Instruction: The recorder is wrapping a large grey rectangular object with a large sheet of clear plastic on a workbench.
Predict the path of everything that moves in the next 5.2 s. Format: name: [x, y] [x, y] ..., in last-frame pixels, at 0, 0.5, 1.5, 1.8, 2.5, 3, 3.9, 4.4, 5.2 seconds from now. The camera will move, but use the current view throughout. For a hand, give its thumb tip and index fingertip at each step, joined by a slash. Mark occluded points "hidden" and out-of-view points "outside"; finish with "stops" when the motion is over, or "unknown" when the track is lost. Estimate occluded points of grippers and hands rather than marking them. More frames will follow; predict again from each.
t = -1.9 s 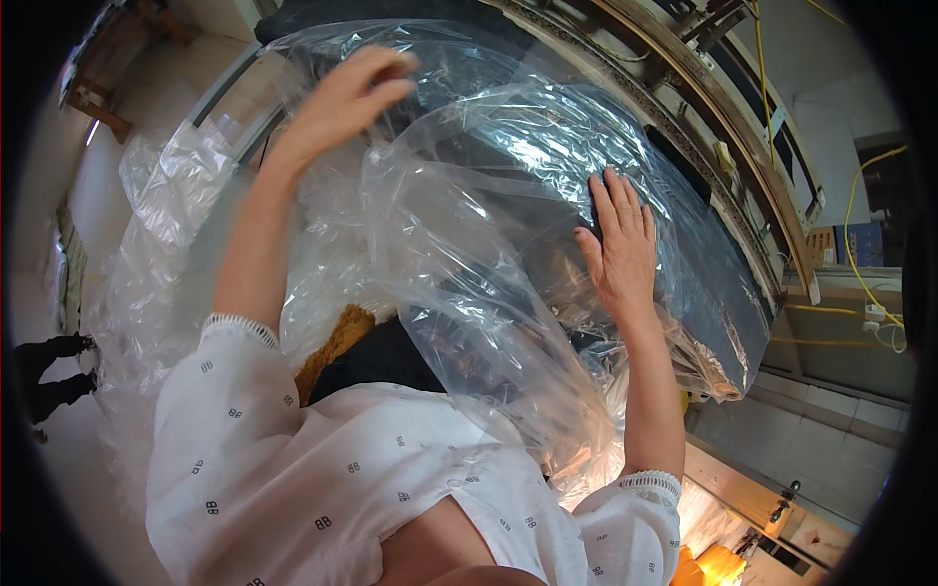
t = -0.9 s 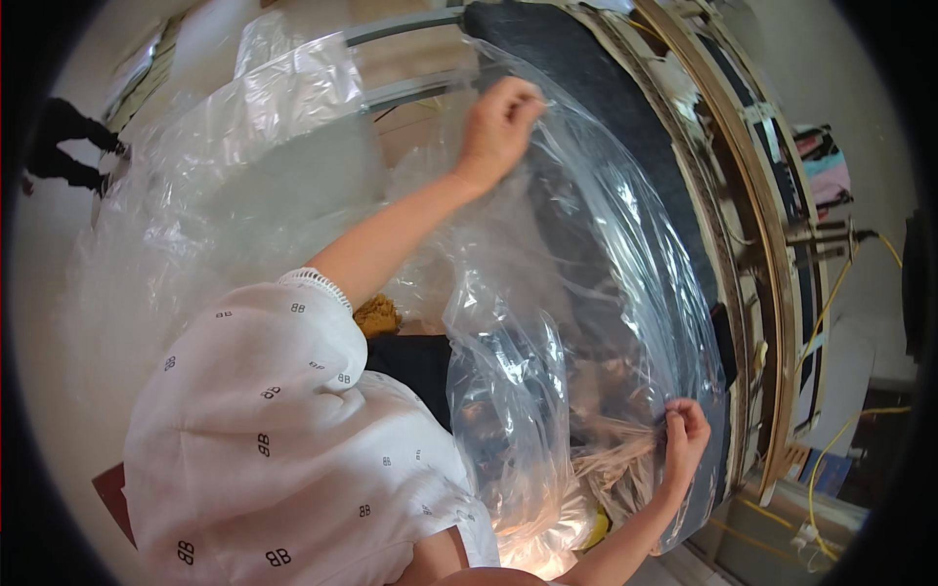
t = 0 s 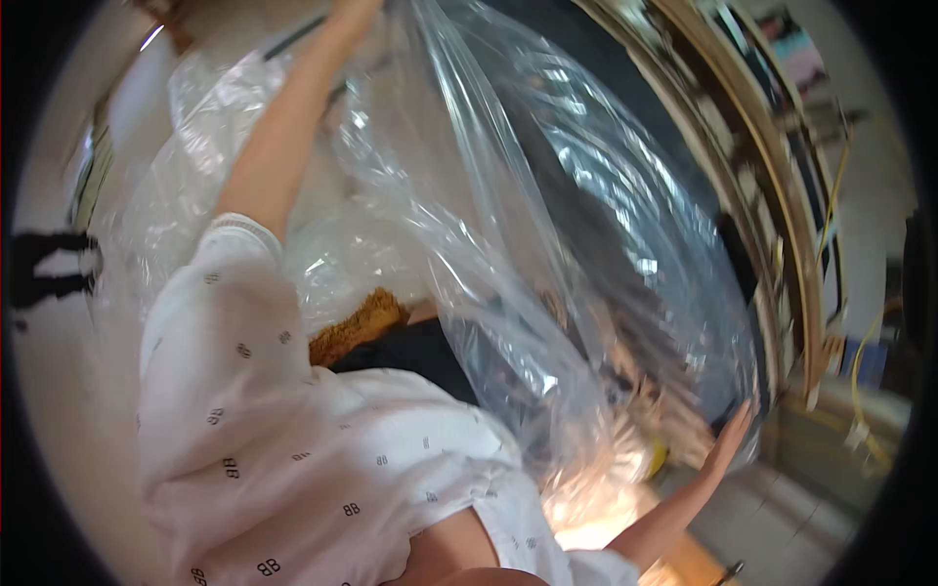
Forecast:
large clear plastic sheet: [542, 234] [590, 251] [572, 211] [584, 229] [639, 366] [634, 349] [585, 335] [624, 291] [626, 228]
right hand: [745, 414]/[746, 414] [770, 405]/[778, 412] [591, 65]/[591, 73] [609, 197]/[598, 214] [702, 530]/[702, 529] [698, 474]/[720, 466] [722, 407]/[727, 404] [797, 424]/[797, 424] [779, 397]/[775, 400]

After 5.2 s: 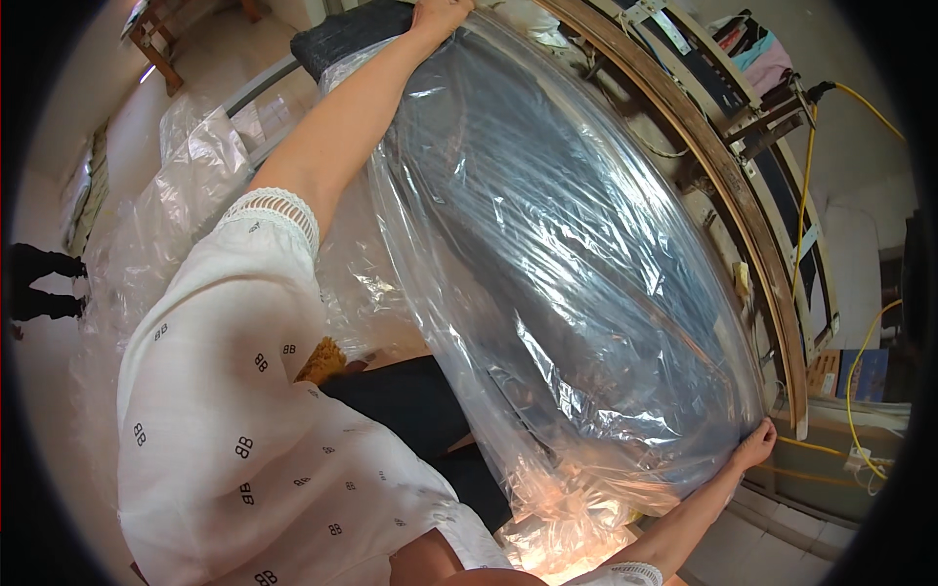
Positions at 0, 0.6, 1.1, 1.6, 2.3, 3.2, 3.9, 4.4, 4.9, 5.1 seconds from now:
large clear plastic sheet: [557, 264] [548, 246] [579, 314] [599, 413] [580, 381] [561, 399] [585, 357] [581, 314] stops
left hand: [464, 2]/[460, 6] [445, 9]/outside outside [576, 243]/[579, 215] [464, 76]/[458, 71] [407, 48]/[407, 39] [400, 4]/[407, 2] [511, 28]/[501, 23] [500, 24]/[486, 26] [491, 11]/[480, 14]
right hand: [769, 419]/[765, 422] [777, 424]/[774, 426] [741, 456]/[744, 457] [701, 468]/[723, 457] [667, 434]/[699, 415] [679, 475]/[695, 472] [783, 433]/[783, 429] [761, 390]/[759, 392] [762, 394]/[763, 409] [769, 400]/[763, 409]

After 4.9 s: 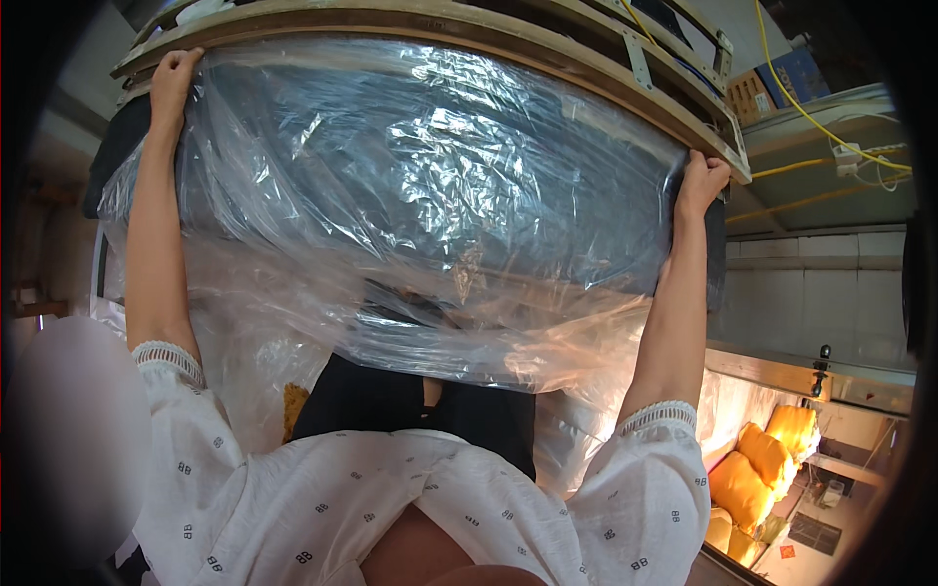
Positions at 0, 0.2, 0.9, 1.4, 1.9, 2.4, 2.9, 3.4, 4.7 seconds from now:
large clear plastic sheet: [432, 205] [431, 206] [402, 232] [356, 243] [333, 231] [261, 292] [406, 291] [380, 391] [367, 370]
left hand: [196, 49]/[191, 60] [181, 49]/[180, 57] [331, 72]/[331, 59] [259, 287]/[251, 280] [213, 275]/[200, 267] [154, 366]/[152, 350] [398, 522]/[418, 524] [412, 485]/[401, 467] [51, 211]/[52, 202]
right hand: [693, 147]/[705, 161] [705, 148]/[706, 161] [734, 240]/[746, 224] [614, 228]/[621, 181] [617, 180]/[619, 148] [355, 329]/[350, 313] [854, 186]/[837, 155] [409, 406]/[395, 392] [629, 430]/[637, 419]

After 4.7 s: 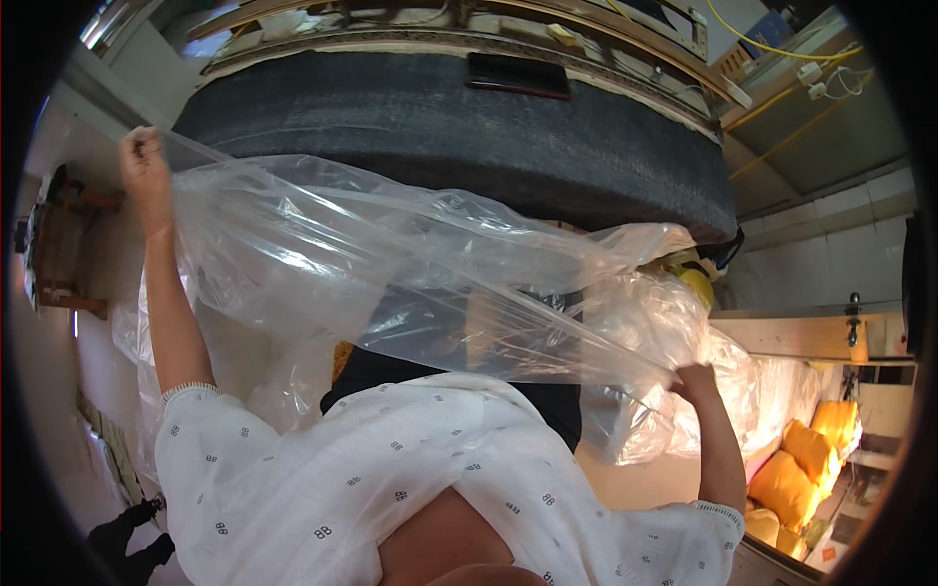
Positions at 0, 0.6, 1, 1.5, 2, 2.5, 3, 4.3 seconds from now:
large clear plastic sheet: [425, 271] [567, 184] [549, 217] [491, 193] [400, 187] [406, 180] [388, 204] [513, 204]
left hand: [147, 133]/[147, 129] [185, 144]/[180, 145] [172, 139]/[165, 142] [230, 81]/[230, 87] [208, 81]/[208, 86] [214, 74]/[213, 79] [217, 82]/[216, 86] [177, 127]/[169, 131]
right hand: [672, 393]/[680, 383] [786, 179]/[794, 164] [718, 182]/[725, 173] [746, 197]/[743, 201] [382, 242]/[371, 235] [325, 253]/[327, 251] [799, 358]/[780, 332] [707, 171]/[732, 153]

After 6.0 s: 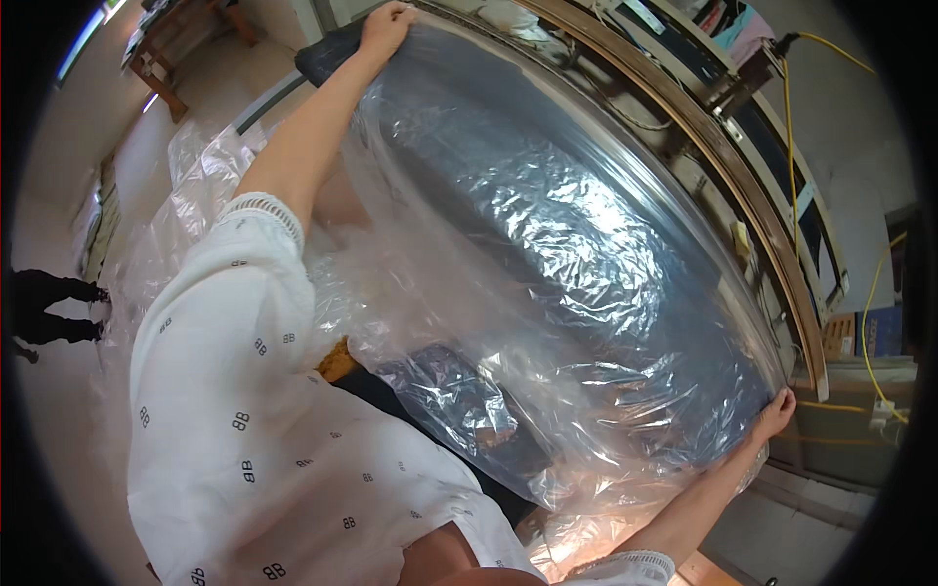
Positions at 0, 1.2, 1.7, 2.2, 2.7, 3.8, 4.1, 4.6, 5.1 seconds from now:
large clear plastic sheet: [542, 278] [572, 293] [584, 357] [551, 390] [565, 432] [498, 441] [538, 455] [621, 415] [602, 381]
left hand: [412, 12]/[408, 11] [403, 8]/[402, 10] outside [552, 322]/[563, 310] [607, 391]/[643, 350] [238, 9]/outside [397, 27]/[395, 21] [388, 30]/[384, 31] [391, 24]/[382, 21]
right hand: [785, 389]/[786, 388] [783, 384]/[778, 394] [757, 414]/[751, 425] [744, 399]/[737, 404] [724, 419]/[718, 428] [575, 533]/[573, 539] outside [775, 469]/[771, 469] [775, 414]/[791, 423]

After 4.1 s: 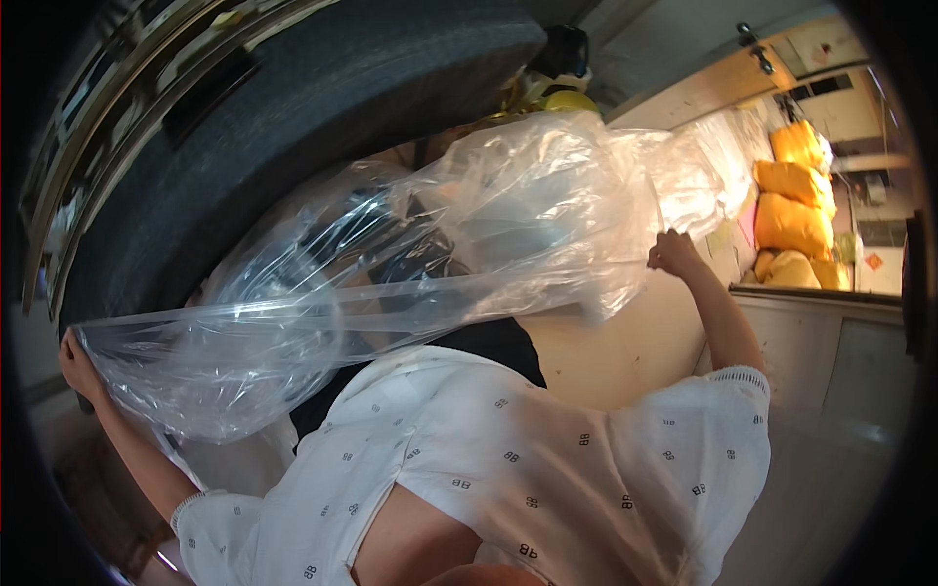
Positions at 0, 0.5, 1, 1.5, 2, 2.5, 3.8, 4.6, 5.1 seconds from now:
large clear plastic sheet: [381, 271] [406, 154] [353, 174] [255, 236] [237, 282] [271, 274] [297, 206] [298, 219] [307, 230]
left hand: [66, 332]/[65, 330] [75, 332]/[78, 333] [72, 328]/[71, 333] [69, 303]/[71, 302] [63, 283]/[68, 286] [68, 284]/[71, 287] [73, 353]/[72, 356] [71, 363]/[70, 363] [93, 455]/[91, 447]
right hand: [652, 267]/[656, 266] outside outside outside [306, 364]/[279, 355] [625, 122]/[575, 89] [475, 36]/outside [457, 17]/[466, 22] [434, 18]/[440, 14]

